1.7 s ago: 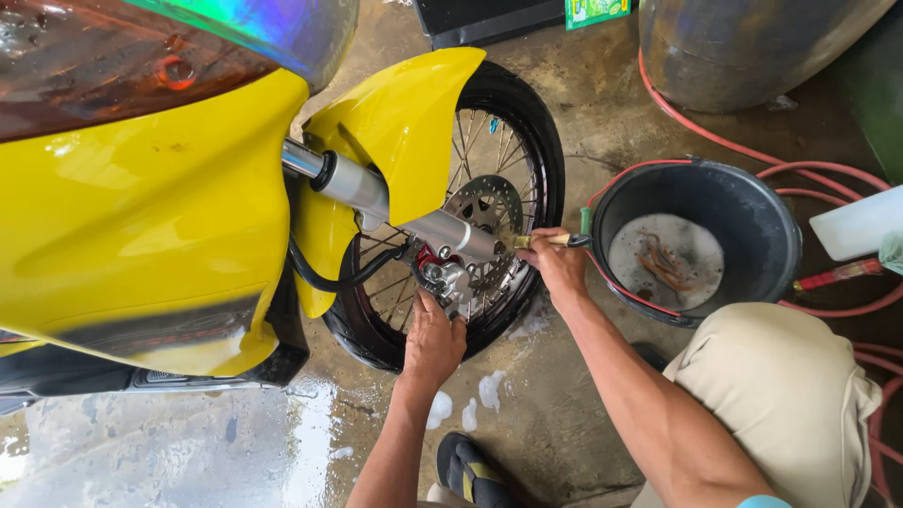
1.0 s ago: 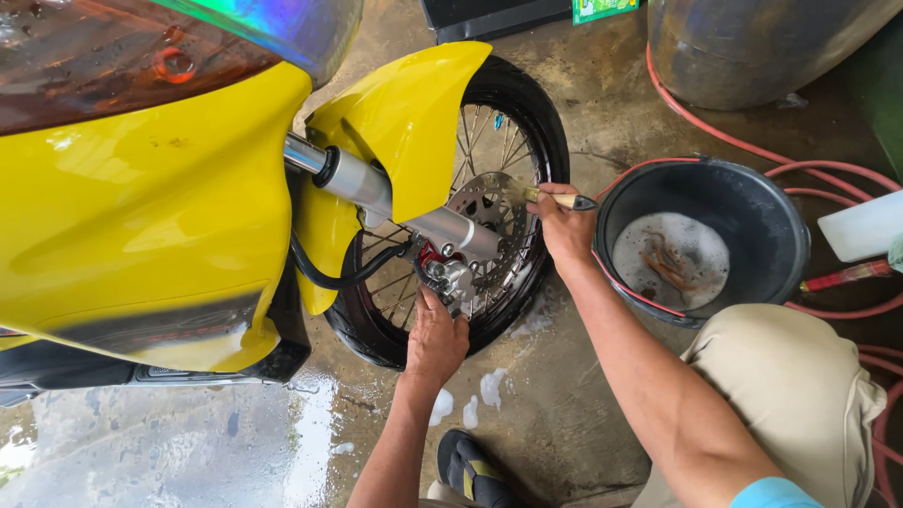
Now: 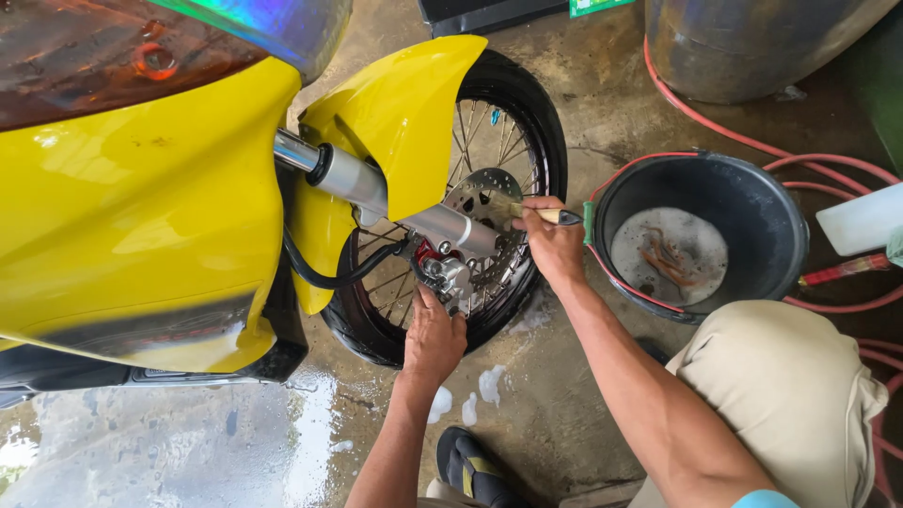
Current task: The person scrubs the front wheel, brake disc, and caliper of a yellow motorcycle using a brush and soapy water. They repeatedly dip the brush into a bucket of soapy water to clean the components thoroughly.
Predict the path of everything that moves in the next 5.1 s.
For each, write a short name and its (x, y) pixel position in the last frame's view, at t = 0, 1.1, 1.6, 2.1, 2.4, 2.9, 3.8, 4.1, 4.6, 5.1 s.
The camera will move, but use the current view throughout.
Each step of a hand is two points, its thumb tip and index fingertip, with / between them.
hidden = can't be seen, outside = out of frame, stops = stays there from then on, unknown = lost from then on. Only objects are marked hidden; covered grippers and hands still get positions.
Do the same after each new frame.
wooden-handled paintbrush with black tip: (536, 213) (543, 225) (539, 226) (543, 250) (530, 269) (524, 276) (529, 279) (517, 279) stops
right hand: (527, 212)/(522, 203) (538, 227)/(535, 220) (530, 219)/(531, 213) (536, 242)/(536, 237) (524, 264)/(524, 258) (515, 269)/(516, 262) (525, 276)/(526, 270) (506, 274)/(505, 268) stops

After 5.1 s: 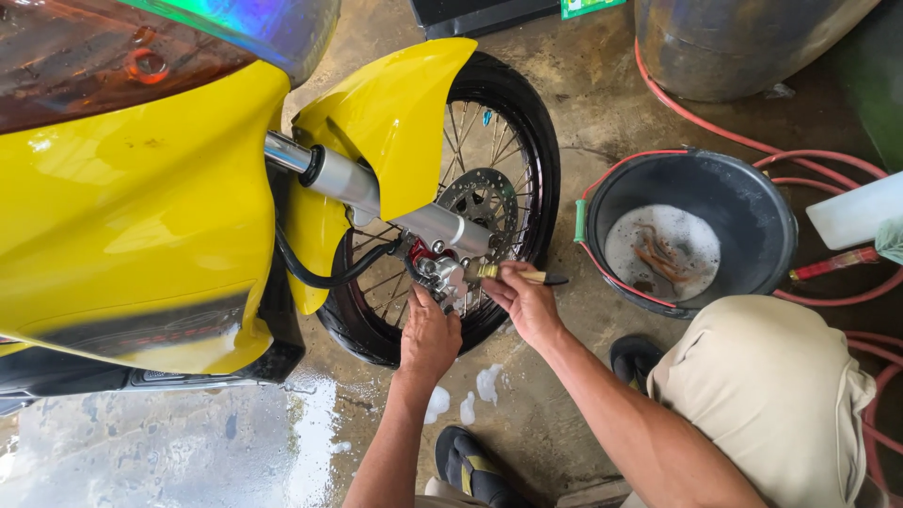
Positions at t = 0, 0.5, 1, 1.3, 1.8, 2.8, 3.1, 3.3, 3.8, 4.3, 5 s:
wooden-handled paintbrush with black tip: (514, 274) (524, 277) (525, 263) (539, 250) (541, 249) (520, 274) (520, 274) (506, 284) (499, 284) (523, 264) (532, 255)
right hand: (504, 269)/(504, 264) (513, 272)/(512, 266) (520, 258)/(520, 253) (533, 242)/(537, 237) (534, 243)/(537, 238) (506, 269)/(506, 262) (508, 273)/(505, 268) (486, 283)/(483, 276) (487, 286)/(483, 280) (515, 260)/(511, 254) (523, 252)/(520, 246)

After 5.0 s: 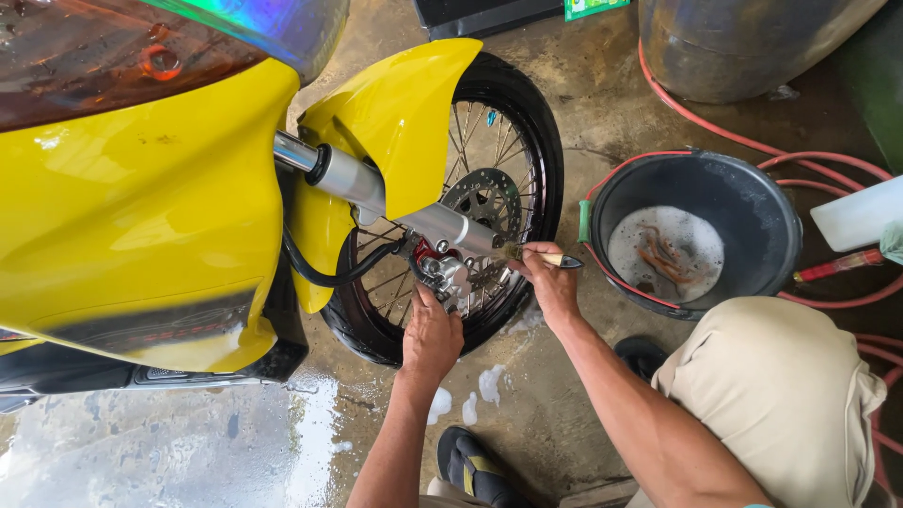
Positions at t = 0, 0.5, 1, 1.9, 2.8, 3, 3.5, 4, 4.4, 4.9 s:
wooden-handled paintbrush with black tip: (536, 255) (539, 252) (542, 244) (518, 189) (549, 206) (537, 210) (521, 221) (499, 265) (484, 274) (471, 268)
left hand: (455, 319)/(416, 284) (456, 318)/(418, 283) (457, 318)/(417, 283) (456, 318)/(419, 284) (457, 317)/(418, 284) (456, 317)/(418, 285) (450, 294)/(411, 267) (440, 292)/(419, 270) (449, 297)/(416, 263) (452, 298)/(414, 263)
right hand: (527, 253)/(524, 246) (527, 248)/(526, 243) (532, 240)/(531, 232) (503, 187)/(500, 178) (539, 205)/(538, 199) (524, 212)/(517, 203) (511, 223)/(504, 218) (490, 265)/(481, 265) (482, 279)/(470, 284) (476, 273)/(466, 282)

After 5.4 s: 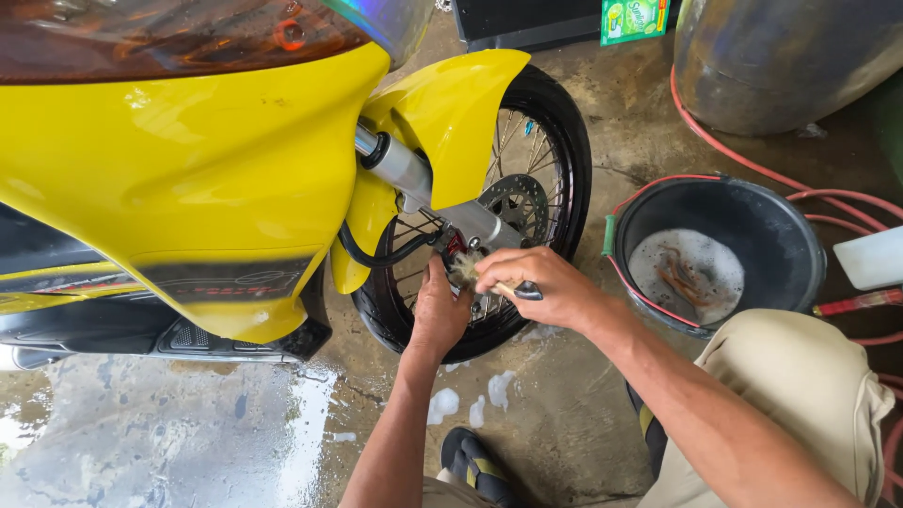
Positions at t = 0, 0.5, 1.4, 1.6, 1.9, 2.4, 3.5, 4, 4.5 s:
wooden-handled paintbrush with black tip: (497, 282) (511, 265) (519, 252) (517, 261) (517, 260) (534, 293) (540, 269) (705, 185) (695, 245)
left hand: (468, 291)/(439, 255) (469, 293)/(437, 253) (472, 293)/(438, 254) (471, 292)/(435, 254) (470, 292)/(433, 254) (469, 290)/(432, 251) (517, 312)/(489, 313) (634, 277)/(629, 258) (698, 272)/(699, 267)
right hand: (500, 289)/(489, 294) (512, 272)/(499, 278) (512, 262)/(505, 261) (518, 269)/(511, 271) (515, 268)/(510, 272) (518, 292)/(510, 285) (537, 278)/(531, 273) (691, 199)/(692, 190) (682, 265)/(694, 263)

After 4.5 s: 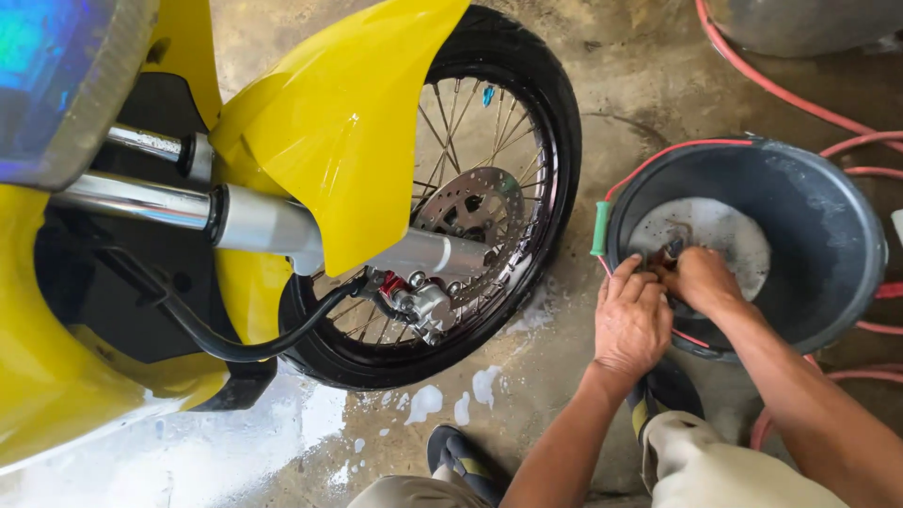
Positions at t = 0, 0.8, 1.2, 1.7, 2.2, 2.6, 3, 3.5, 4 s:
wooden-handled paintbrush with black tip: (670, 257) (669, 195) (487, 155) (437, 147) (452, 187) (455, 212) (462, 258) (478, 279) (476, 287)
left hand: (664, 297)/(665, 291) (585, 267)/(588, 248) (418, 249)/(421, 231) (411, 265)/(402, 233) (400, 262)/(395, 235) (399, 266)/(395, 239) (403, 276)/(393, 233) (417, 298)/(391, 249) (412, 307)/(414, 299)
right hand: (658, 278)/(671, 274) (663, 206)/(658, 198) (476, 176)/(462, 164) (440, 152)/(426, 154) (443, 208)/(435, 208) (447, 223)/(438, 218) (457, 264)/(441, 266) (481, 288)/(463, 287) (479, 287)/(463, 291)

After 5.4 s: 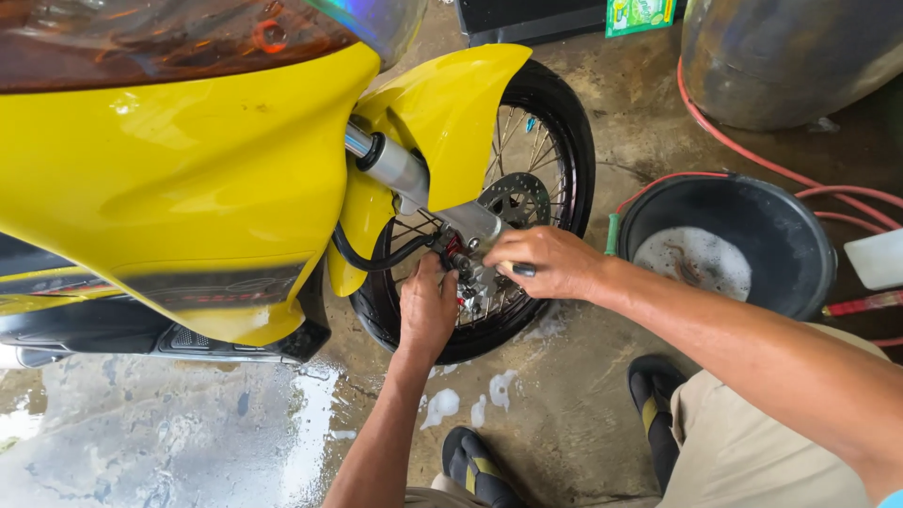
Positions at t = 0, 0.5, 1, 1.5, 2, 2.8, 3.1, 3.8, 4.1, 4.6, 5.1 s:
wooden-handled paintbrush with black tip: (502, 262) (492, 270) (491, 265) (492, 266) (496, 268) (495, 259) (503, 256) (513, 258) (521, 262) (524, 291) (539, 289)
right hand: (506, 267)/(489, 267) (497, 271)/(479, 273) (498, 267)/(478, 266) (501, 267)/(484, 267) (500, 269)/(479, 272) (498, 260)/(482, 265) (500, 261)/(490, 261) (511, 271)/(501, 267) (510, 268)/(505, 263) (511, 295)/(504, 286) (522, 290)/(516, 278)

